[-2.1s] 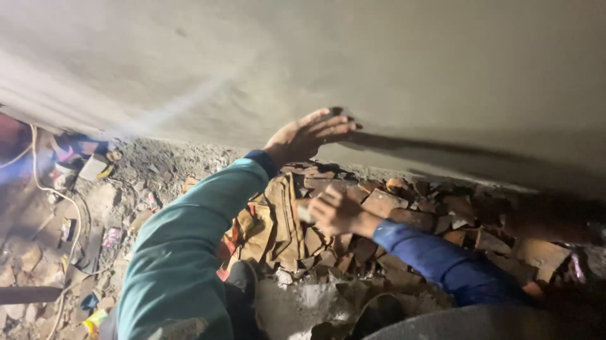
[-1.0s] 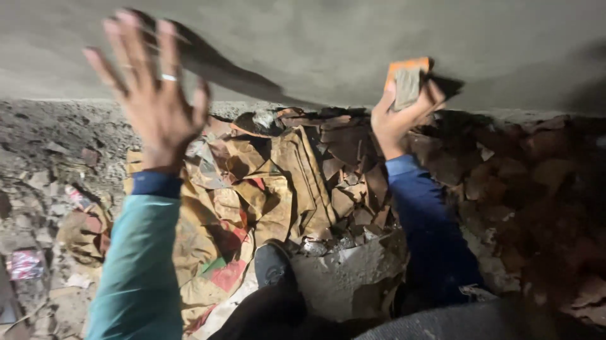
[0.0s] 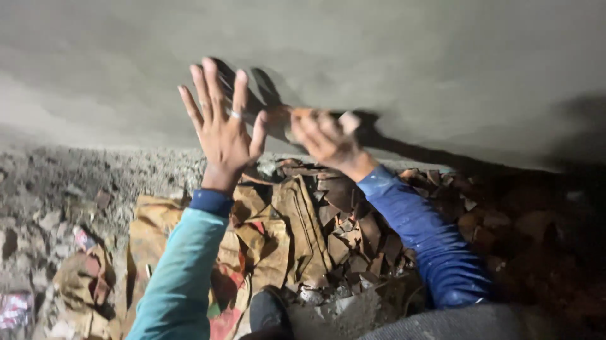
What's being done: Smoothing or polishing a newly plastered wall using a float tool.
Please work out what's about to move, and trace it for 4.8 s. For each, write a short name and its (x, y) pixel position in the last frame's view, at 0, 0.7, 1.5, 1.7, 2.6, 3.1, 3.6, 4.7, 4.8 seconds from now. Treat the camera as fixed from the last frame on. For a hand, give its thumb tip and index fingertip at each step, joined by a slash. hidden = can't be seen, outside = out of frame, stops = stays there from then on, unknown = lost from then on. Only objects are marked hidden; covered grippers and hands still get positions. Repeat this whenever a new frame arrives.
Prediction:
orange plastering float with wooden handle: (305, 119) (332, 71) (257, 57) outside outside outside hidden outside outside
left hand: (254, 106)/(224, 69) (237, 89)/(199, 38) (184, 17)/outside (182, 15)/outside (171, 5)/outside (183, 15)/outside (187, 10)/outside outside outside
right hand: (309, 132)/(301, 121) (344, 72)/(365, 65) (293, 47)/(297, 21) outside outside outside outside outside outside

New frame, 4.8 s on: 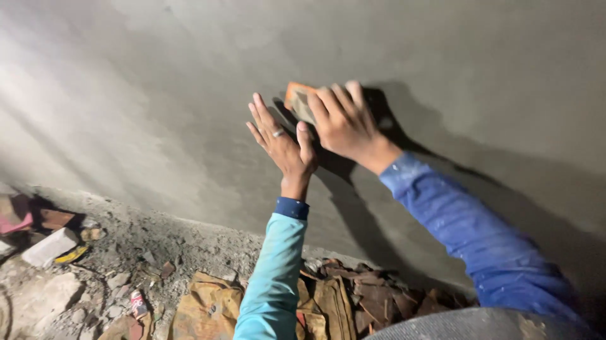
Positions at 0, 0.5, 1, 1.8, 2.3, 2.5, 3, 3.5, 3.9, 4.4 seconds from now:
orange plastering float with wooden handle: (305, 102) (362, 23) (461, 52) hidden hidden hidden (496, 132) (506, 152) (446, 150) (378, 174)
left hand: (304, 120)/(258, 100) (297, 120)/(247, 100) (297, 122)/(248, 100) (319, 128)/(274, 98) (317, 133)/(275, 101) (325, 132)/(286, 95) (358, 123)/(338, 68) (465, 122)/(509, 76) (464, 191)/(442, 166) (384, 192)/(364, 190)
right hand: (313, 113)/(314, 97) (350, 27)/(363, 27) (440, 58)/(458, 57) unknown

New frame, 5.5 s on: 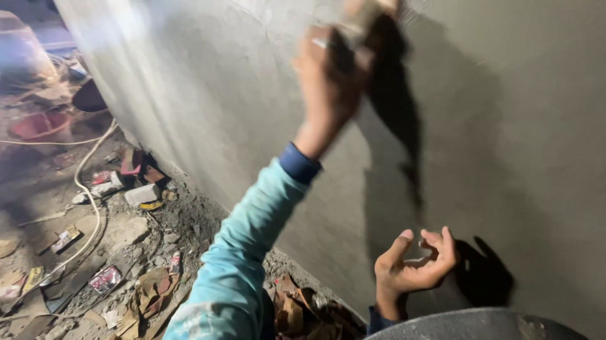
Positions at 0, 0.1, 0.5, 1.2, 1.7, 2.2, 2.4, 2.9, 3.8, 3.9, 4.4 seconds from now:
orange plastering float with wooden handle: (365, 21) (401, 88) (425, 90) (375, 55) (284, 55) (334, 76) (356, 85) (286, 94) (330, 27) (424, 81) (375, 27)
left hand: (363, 60)/(338, 39) (382, 114)/(363, 86) (400, 123)/(382, 93) (384, 86)/(362, 66) (295, 67)/(280, 69) (332, 6)/(310, 4) (346, 93)/(327, 76) (286, 100)/(274, 94) (351, 67)/(332, 45) (383, 109)/(373, 93) (386, 62)/(365, 49)
right hand: (409, 231)/(442, 228) (411, 229)/(443, 225) (417, 225)/(447, 221) (445, 208)/(518, 212) (453, 214)/(525, 218) (457, 222)/(530, 230) (458, 221)/(529, 228) (456, 226)/(525, 226) (466, 227)/(529, 225) (464, 224)/(525, 222) (482, 225)/(540, 219)

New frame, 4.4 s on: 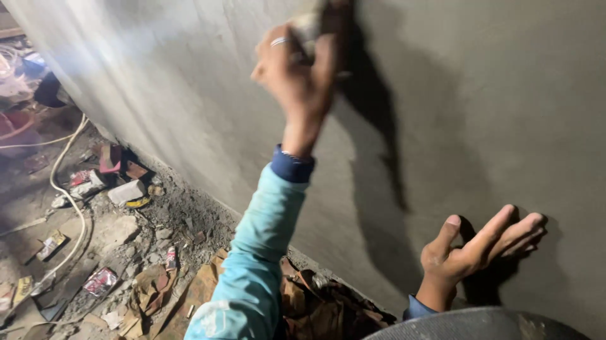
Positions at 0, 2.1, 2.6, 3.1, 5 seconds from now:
orange plastering float with wooden handle: (317, 21) (255, 159) (274, 172) (271, 164) (235, 68)
left hand: (336, 57)/(310, 46) (260, 161)/(250, 158) (281, 180)/(267, 180) (279, 168)/(267, 176) (239, 88)/(220, 65)

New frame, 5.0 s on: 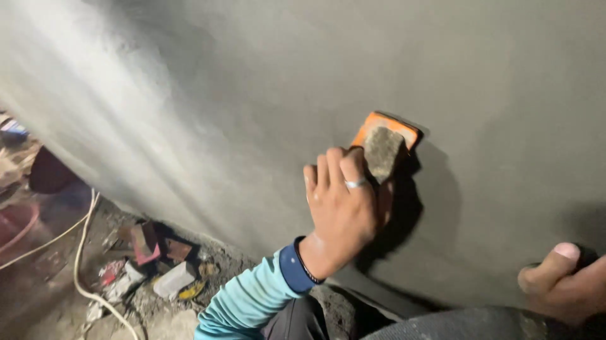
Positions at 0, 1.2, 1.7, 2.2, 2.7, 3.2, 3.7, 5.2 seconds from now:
orange plastering float with wooden handle: (382, 151) (476, 151) (458, 170) (447, 178) (393, 211) (351, 170) (301, 153) (334, 144)
left hand: (387, 179)/(359, 152) (451, 177)/(440, 149) (432, 194)/(432, 168) (421, 203)/(428, 173) (378, 229)/(376, 206) (351, 188)/(335, 168) (311, 168)/(288, 157) (340, 156)/(320, 133)
right hand: (558, 250)/(605, 230) (515, 216)/(589, 190) (522, 206)/(593, 176) (501, 206)/(586, 178) (515, 206)/(581, 174) (501, 205)/(588, 183) (494, 205)/(588, 185) (485, 204)/(568, 181)

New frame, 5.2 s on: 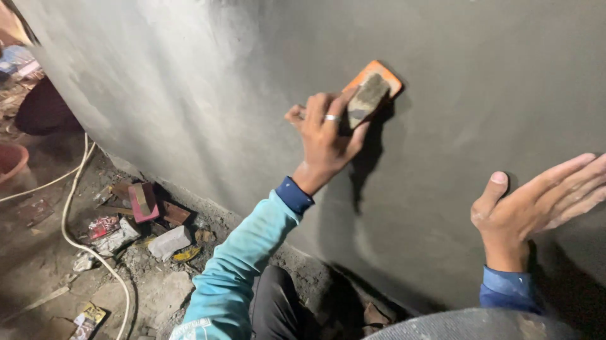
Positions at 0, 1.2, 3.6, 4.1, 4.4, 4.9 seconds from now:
orange plastering float with wooden handle: (367, 96) (374, 5) hidden hidden (358, 111) (382, 215)
left hand: (370, 111)/(358, 81) (365, 15)/(336, 2) outside outside (355, 130)/(343, 97) (373, 227)/(374, 206)
right hand: (501, 176)/(586, 158) (492, 177)/(566, 159) unknown

